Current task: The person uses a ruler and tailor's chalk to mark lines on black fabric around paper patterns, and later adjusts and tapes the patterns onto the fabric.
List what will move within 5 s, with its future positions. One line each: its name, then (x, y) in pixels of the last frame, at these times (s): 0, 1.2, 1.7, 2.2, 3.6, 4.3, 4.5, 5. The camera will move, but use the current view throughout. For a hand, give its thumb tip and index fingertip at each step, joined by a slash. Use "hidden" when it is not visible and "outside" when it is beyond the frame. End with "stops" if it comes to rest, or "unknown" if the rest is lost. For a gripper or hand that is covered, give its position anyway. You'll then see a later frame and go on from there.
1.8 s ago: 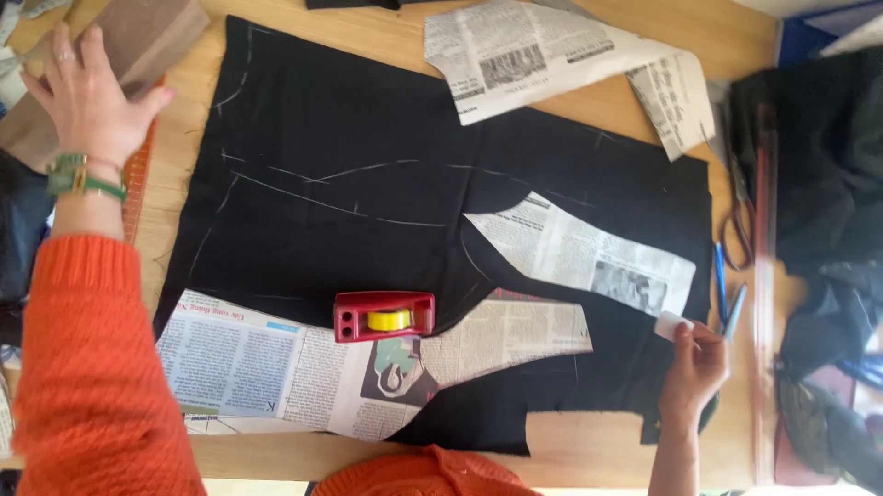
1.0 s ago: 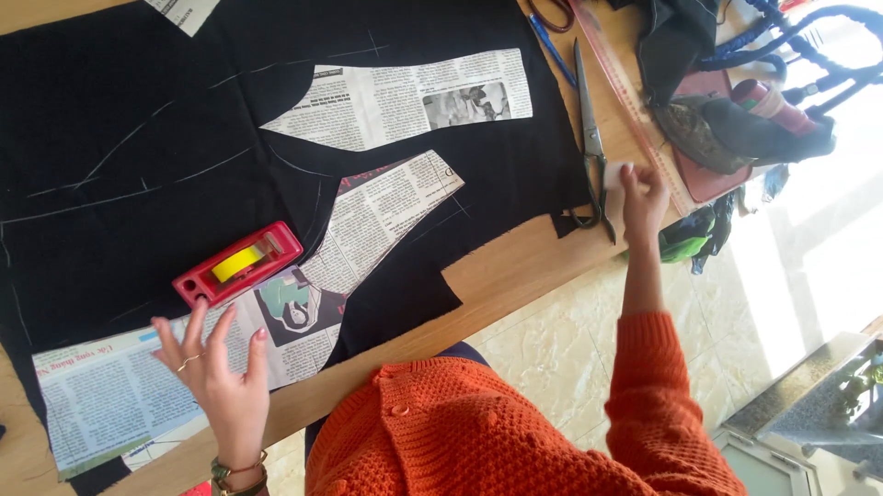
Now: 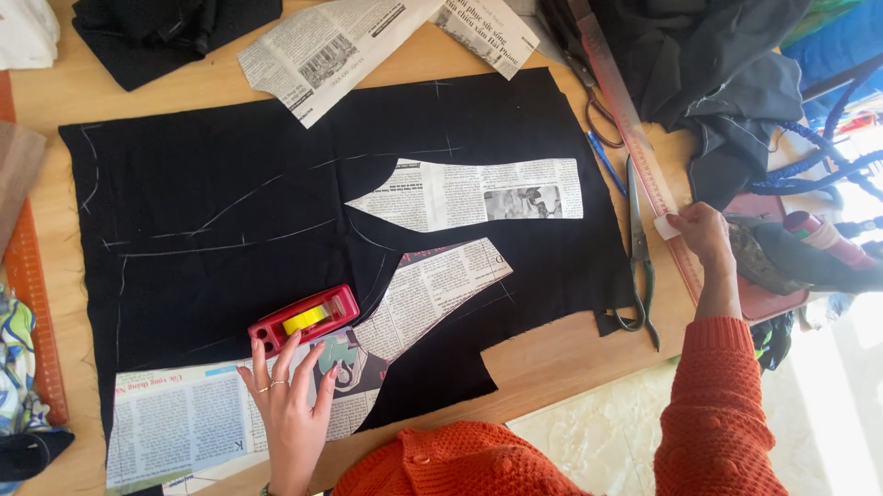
white tailor's chalk: (666, 227) (659, 220) (659, 218) (668, 214) hidden (404, 194) (391, 100) outside
long clear pinkish ruler: (644, 165) (643, 189) (647, 188) (646, 172) hidden (232, 217) (226, 224) (228, 214)
folded newspaper pattern with headline: (359, 41) (359, 41) (359, 41) (359, 41) (359, 41) (359, 41) (359, 41) outside
left hand: (333, 374)/(321, 348) (339, 386)/(328, 369) (345, 393)/(336, 372) (350, 392)/(341, 368) (361, 357)/(353, 331) (217, 225)/(223, 212) (176, 226)/(178, 224) (171, 219)/(172, 216)

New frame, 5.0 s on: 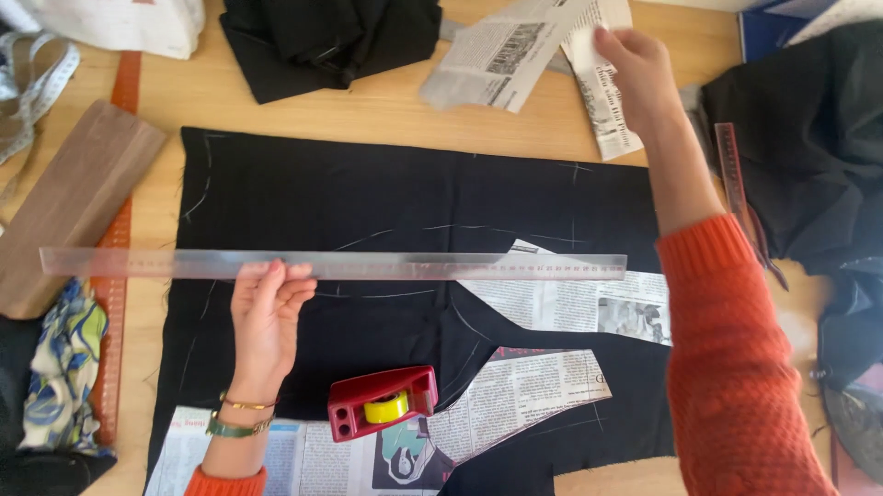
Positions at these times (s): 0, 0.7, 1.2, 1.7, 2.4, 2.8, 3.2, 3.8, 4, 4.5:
white tailor's chalk: (585, 44) (586, 288) (545, 201) (547, 181) (596, 207) (593, 209) (456, 156) (224, 123) (271, 129) (533, 135)
long clear pinkish ruler: (334, 265) (411, 249) (425, 180) (402, 163) (397, 160) (411, 161) (420, 164) (415, 163) (408, 169) (413, 163)
left hand: (281, 268)/(284, 266) (348, 239)/(337, 235) (309, 188)/(265, 161) (298, 159)/(232, 148) (310, 153)/(234, 148) (307, 164)/(235, 150) (309, 163)/(242, 151) (354, 181)/(312, 147) (362, 195)/(319, 152) (392, 184)/(362, 166)
right hand: (599, 32)/(594, 50) (553, 280)/(566, 278) (540, 193)/(547, 192) (553, 176)/(561, 173) (604, 199)/(608, 205) (602, 196)/(609, 198) (460, 151)/(470, 139) (229, 122)/(214, 107) (271, 129)/(259, 116) (537, 137)/(531, 124)

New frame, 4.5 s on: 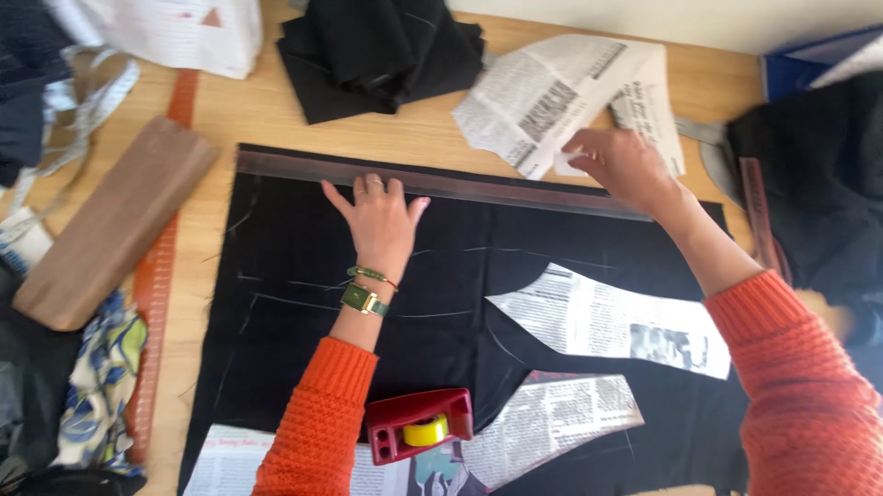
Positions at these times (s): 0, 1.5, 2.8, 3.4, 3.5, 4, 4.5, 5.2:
white tailor's chalk: (567, 163) (608, 182) (549, 185) (588, 218) (585, 220) (594, 352) (542, 382) (522, 200)
long clear pinkish ruler: (448, 186) (430, 186) (444, 187) (449, 191) (447, 196) (412, 257) (481, 302) (491, 294)
left hand: (427, 206)/(399, 188) (524, 239)/(513, 196) (435, 225)/(414, 188) (366, 208)/(340, 178) (365, 207)/(340, 179) (409, 244)/(392, 225) (488, 258)/(487, 262) (492, 253)/(485, 252)
right hand: (571, 165)/(565, 152) (616, 182)/(617, 176) (555, 187)/(564, 181) (595, 219)/(602, 217) (592, 218)/(598, 218) (597, 359)/(601, 359) (549, 389)/(550, 390) (526, 204)/(530, 186)

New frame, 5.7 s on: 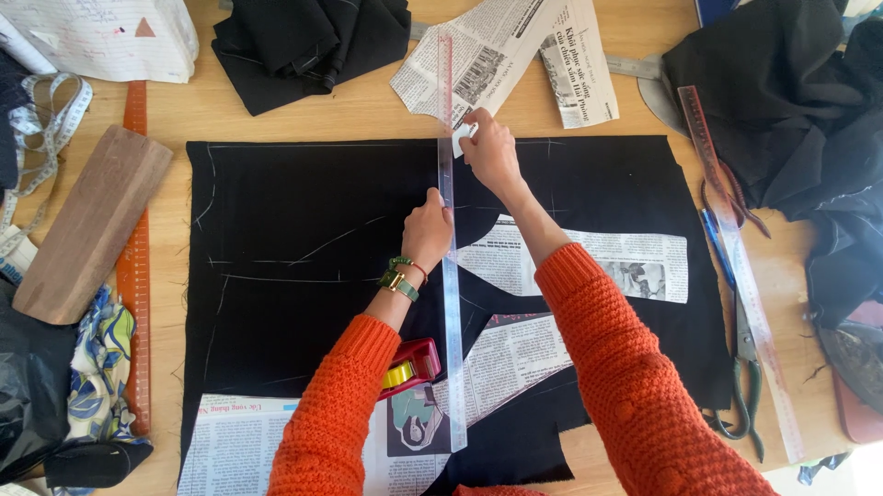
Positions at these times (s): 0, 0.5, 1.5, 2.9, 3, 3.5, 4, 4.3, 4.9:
white tailor's chalk: (462, 138) (460, 179) (553, 252) (552, 208) (551, 207) (497, 203) (400, 196) (441, 198) (438, 203)
long clear pinkish ruler: (450, 248) (453, 249) (374, 231) (317, 198) (316, 199) (310, 206) (306, 217) (256, 247) (260, 234)
left hand: (448, 210)/(443, 211) (448, 209)/(443, 210) (347, 217)/(341, 214) (330, 198)/(314, 187) (332, 197)/(315, 186) (332, 205)/(316, 197) (329, 219)/(314, 214) (275, 240)/(259, 239) (278, 230)/(262, 229)
right hand: (468, 141)/(467, 123) (467, 182)/(465, 170) (556, 255)/(561, 247) (564, 208)/(564, 206) (563, 207)/(562, 207) (507, 201)/(507, 203) (412, 196)/(412, 196) (449, 195)/(448, 193) (446, 199)/(447, 201)

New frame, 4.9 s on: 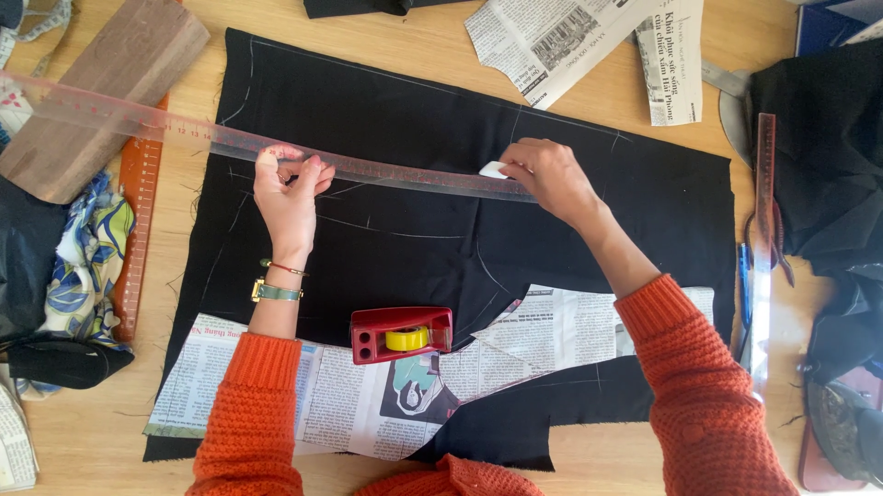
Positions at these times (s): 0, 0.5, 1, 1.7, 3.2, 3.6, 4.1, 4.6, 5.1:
white tailor's chalk: (493, 171) (403, 144) (456, 166) (378, 160) (300, 451) (288, 377) (247, 136) (233, 119) (226, 122)
long clear pinkish ruler: (297, 157) (289, 174) (244, 180) (223, 234) (127, 264) (228, 319) (233, 317) (233, 310) (244, 306)
left hand: (317, 157)/(300, 152) (311, 174)/(294, 172) (274, 176)/(257, 176) (239, 227)/(222, 231) (72, 199)/(5, 153) (223, 251)/(198, 215) (223, 244)/(198, 210) (225, 247)/(206, 213) (232, 242)/(208, 213)
right hand: (503, 169)/(503, 171) (413, 148)/(412, 146) (468, 163)/(466, 165) (387, 160)/(384, 159) (307, 443)/(310, 448) (299, 379)/(296, 380) (256, 144)/(256, 115) (239, 123)/(237, 95) (234, 124)/(230, 103)

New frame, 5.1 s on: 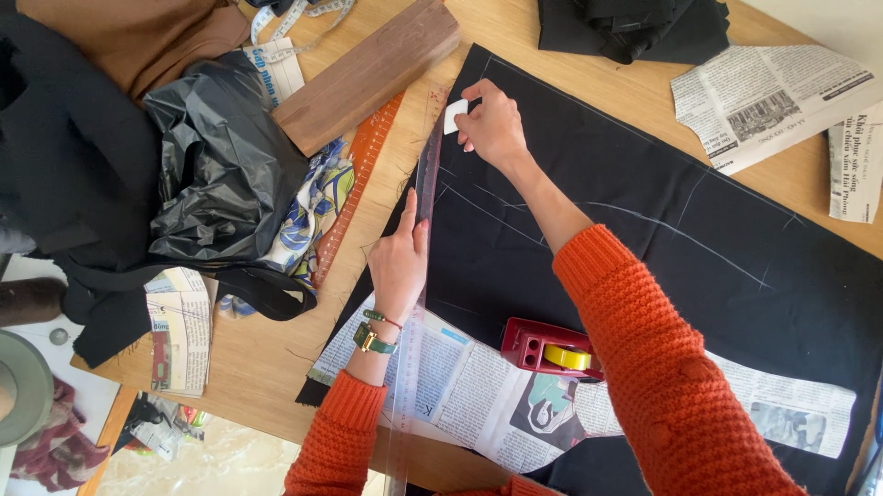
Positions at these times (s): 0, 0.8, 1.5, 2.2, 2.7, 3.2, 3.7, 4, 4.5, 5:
white tailor's chalk: (455, 117) (460, 398) (633, 316) (525, 201) (510, 194) (460, 159) (482, 179) (420, 143) (632, 316) (676, 455)
long clear pinkish ruler: (417, 282) (415, 280) (519, 252) (545, 237) (545, 235) (550, 233) (552, 233) (553, 238) (556, 241) (636, 279)
left hand: (425, 223)/(411, 191) (417, 217)/(403, 180) (378, 195)/(374, 191) (411, 157)/(401, 153) (411, 158)/(402, 158) (412, 160)/(403, 163) (416, 161)/(409, 167) (414, 164)/(406, 169) (412, 174)/(402, 172) (619, 207)/(614, 201)
right hand: (465, 121)/(463, 102) (470, 404)/(464, 396) (641, 325)/(644, 313) (535, 208)/(536, 204) (521, 201)/(522, 200) (471, 168)/(473, 166) (492, 184)/(494, 181) (432, 153)/(437, 149) (636, 326)/(648, 322) (681, 467)/(690, 466)

